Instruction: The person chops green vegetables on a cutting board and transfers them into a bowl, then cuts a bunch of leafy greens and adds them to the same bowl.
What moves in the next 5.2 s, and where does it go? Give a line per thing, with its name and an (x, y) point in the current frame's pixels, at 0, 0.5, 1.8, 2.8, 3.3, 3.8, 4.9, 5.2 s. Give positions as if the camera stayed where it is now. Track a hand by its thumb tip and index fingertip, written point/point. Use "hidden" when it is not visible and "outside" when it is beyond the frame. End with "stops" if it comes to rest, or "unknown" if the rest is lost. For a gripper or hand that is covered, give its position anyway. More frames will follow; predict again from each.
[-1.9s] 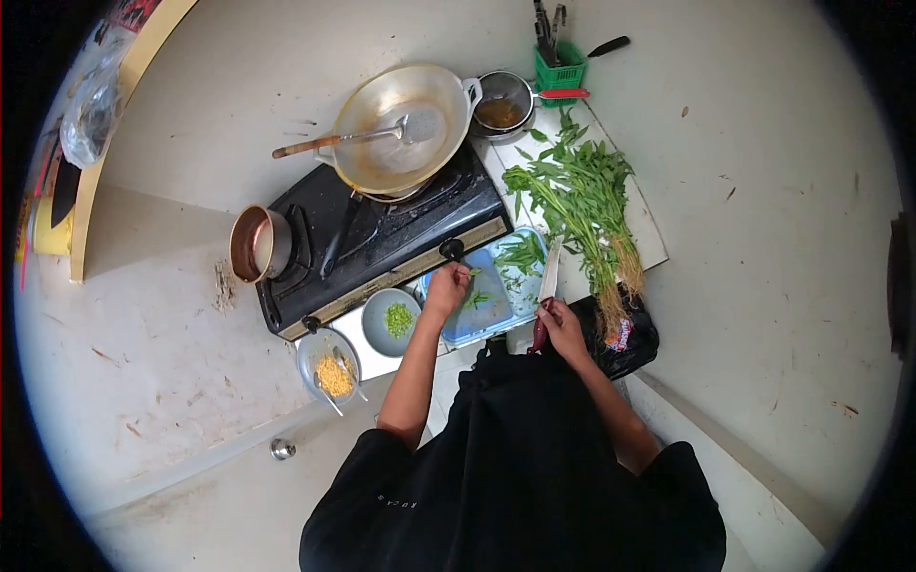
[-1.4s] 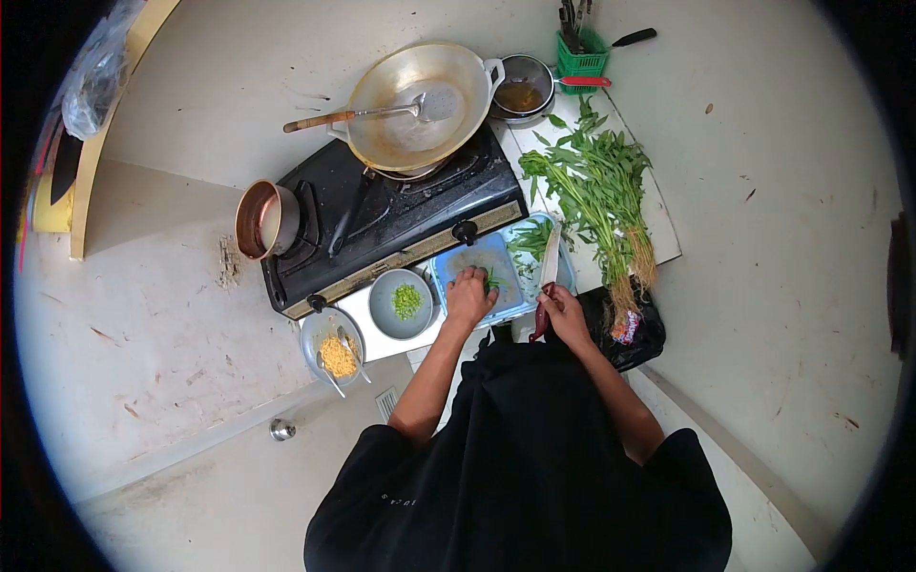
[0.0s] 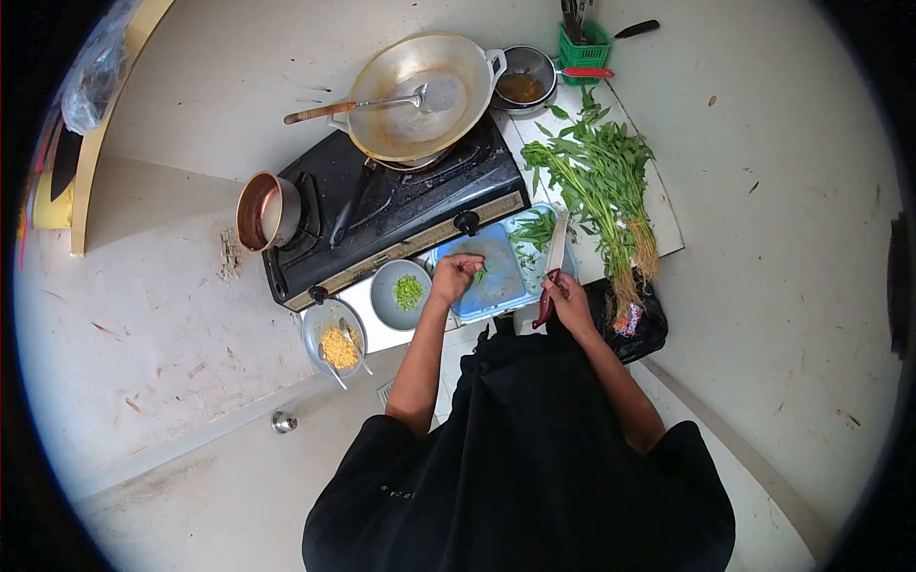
kitchen knife with dark red handle: (554, 269) (554, 269) (550, 268) (555, 267) (556, 269) (553, 270) (503, 280) (509, 281)
left hand: (479, 264)/(480, 255) (473, 259)/(477, 249) (477, 258)/(479, 253) (476, 264)/(475, 255) (474, 281)/(481, 267) (477, 272)/(477, 262) (468, 269)/(465, 266) (467, 270)/(465, 267)
right hand: (545, 279)/(546, 273) (547, 278)/(547, 272) (543, 279)/(544, 273) (549, 279)/(549, 273) (549, 278)/(551, 273) (548, 279)/(549, 273) (515, 292)/(516, 282) (518, 289)/(518, 281)

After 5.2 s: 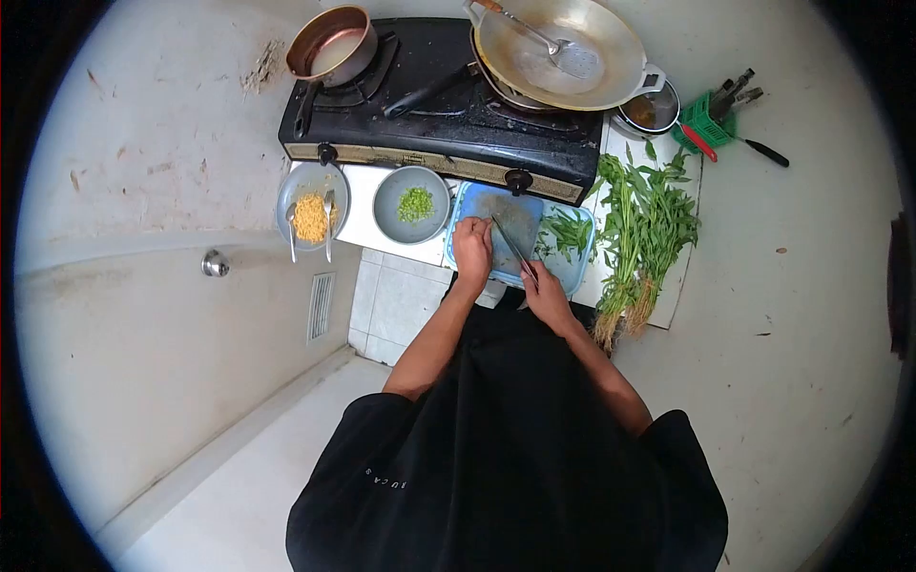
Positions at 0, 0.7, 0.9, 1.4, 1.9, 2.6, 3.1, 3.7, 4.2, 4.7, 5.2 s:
kitchen knife with dark red handle: (520, 257) (506, 235) (510, 242) (507, 244) (506, 248) (511, 244) (507, 252) (506, 252) (501, 238) (503, 253) (504, 252)
right hand: (524, 270)/(528, 262) (514, 249)/(515, 240) (519, 258)/(519, 251) (517, 262)/(519, 254) (511, 265)/(513, 257) (516, 264)/(518, 256) (511, 269)/(513, 260) (510, 268)/(512, 258) (506, 254)/(508, 245) (508, 269)/(510, 260) (509, 269)/(512, 258)

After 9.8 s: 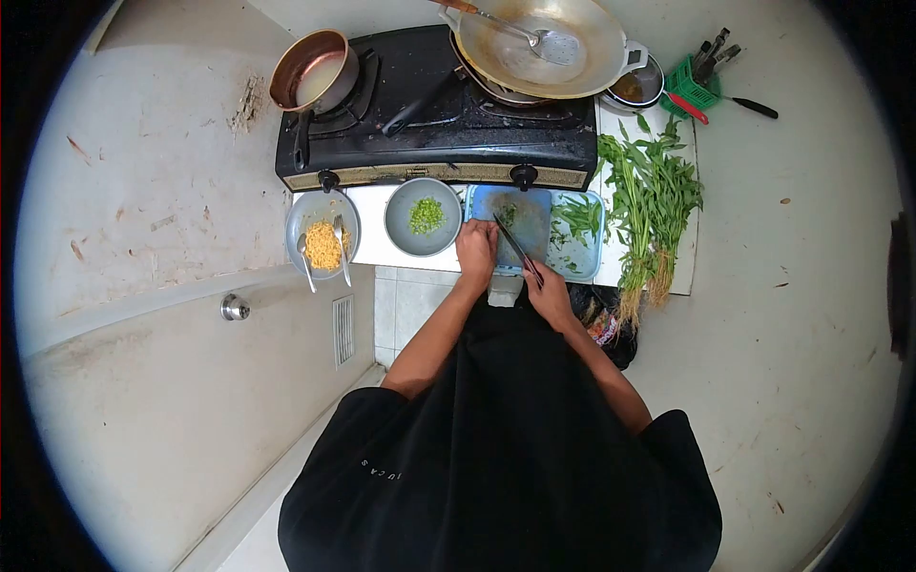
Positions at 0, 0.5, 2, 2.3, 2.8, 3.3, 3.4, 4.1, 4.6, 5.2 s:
kitchen knife with dark red handle: (521, 253) (525, 245) (599, 269) (599, 271) (604, 280) (600, 280) (601, 281) (586, 275) (571, 266) (548, 265)
sprig of leafy greens: hidden hidden (575, 213) (579, 211) (561, 216) (549, 223) (548, 228) (535, 235) (528, 240) (524, 243)
left hand: (495, 226)/(492, 224) (494, 228)/(495, 220) (568, 215)/(567, 212) (573, 208)/(575, 206) (551, 206)/(547, 205) (541, 216)/(534, 216) (538, 222)/(530, 222) (527, 245)/(527, 234) (517, 246)/(516, 240) (507, 245)/(504, 241)
right hand: (528, 268)/(528, 261) (532, 261)/(534, 254) (594, 285)/(596, 280) (595, 285)/(597, 280) (599, 293)/(602, 288) (595, 293)/(599, 289) (595, 293)/(597, 289) (584, 287)/(587, 282) (572, 282)/(576, 276) (553, 280)/(558, 274)

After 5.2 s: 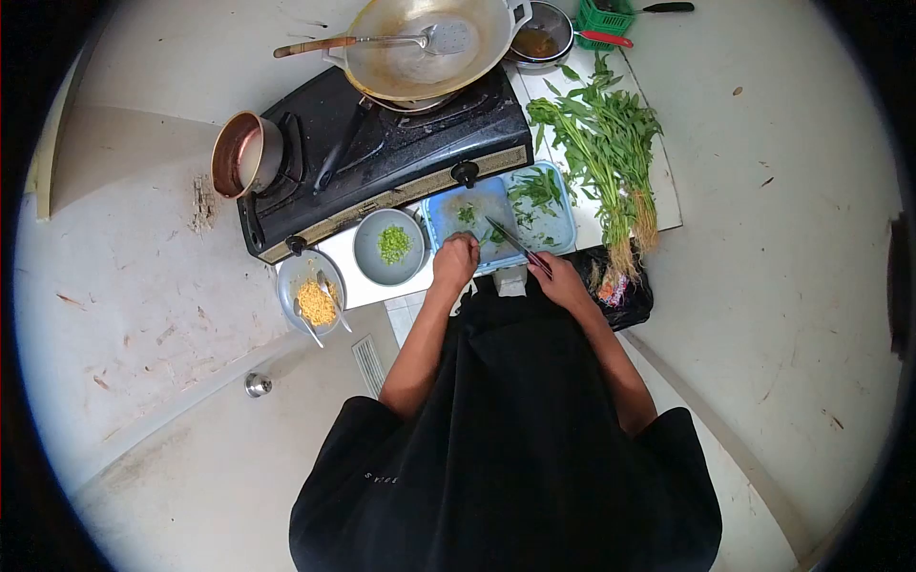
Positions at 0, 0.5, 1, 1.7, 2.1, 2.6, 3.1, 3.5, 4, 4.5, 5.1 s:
kitchen knife with dark red handle: (521, 249) (531, 242) (531, 246) (523, 247) (502, 264) (502, 251) (495, 208) (504, 214) (510, 226) (535, 229) (513, 244)
sprig of leafy greens: (491, 236) (497, 230) (494, 228) (470, 230) (454, 234) (449, 249) (460, 251) (465, 241) (467, 244) stops
left hand: (475, 244)/(471, 241) (492, 236)/(490, 234) (492, 236)/(483, 232) (464, 227)/(463, 220) (449, 233)/(449, 226) (446, 248)/(445, 242) (459, 245)/(459, 237) (460, 231)/(466, 224) (468, 234)/(467, 231) (471, 241)/(469, 234) (470, 244)/(467, 235)
right hand: (530, 263)/(535, 254) (539, 258)/(542, 249) (539, 262)/(542, 254) (537, 261)/(538, 252) (522, 269)/(519, 259) (519, 256)/(514, 247) (510, 217)/(508, 210) (517, 228)/(516, 218) (521, 240)/(522, 225) (539, 244)/(542, 233) (522, 258)/(525, 247)

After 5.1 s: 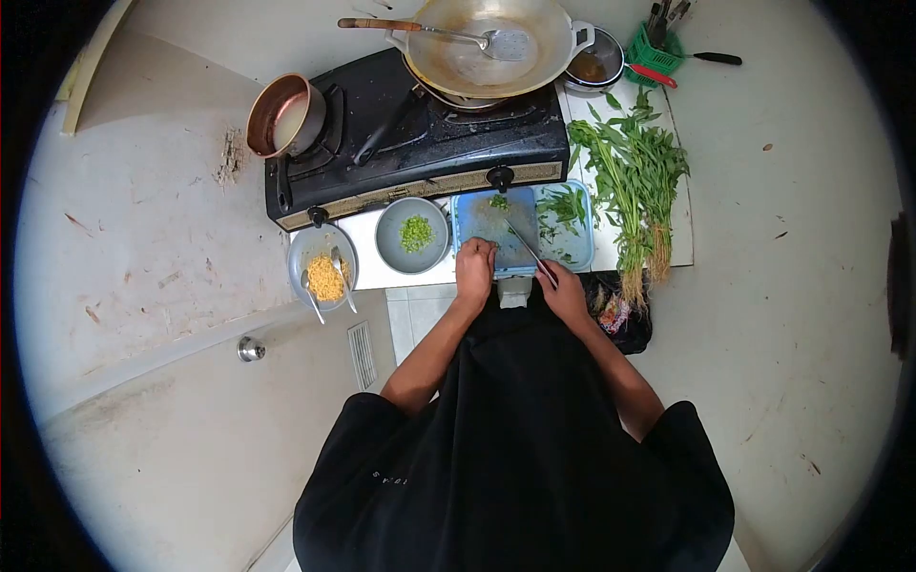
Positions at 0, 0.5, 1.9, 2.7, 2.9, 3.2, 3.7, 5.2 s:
kitchen knife with dark red handle: (534, 255) (538, 252) (541, 245) (530, 241) (527, 245) (522, 248) stops
sprig of leafy greens: (495, 247) (494, 234) (479, 256) (489, 232) stops
left hand: (493, 247)/(491, 237) (489, 225)/(491, 221) (487, 244)/(485, 239) (488, 231)/(489, 225) stops
right hand: (540, 268)/(544, 259) (544, 270)/(546, 259) (552, 257)/(552, 248) (539, 258)/(541, 250) (535, 259)/(538, 251) (532, 264)/(534, 255) (525, 255)/(526, 247) (522, 261)/(524, 249)

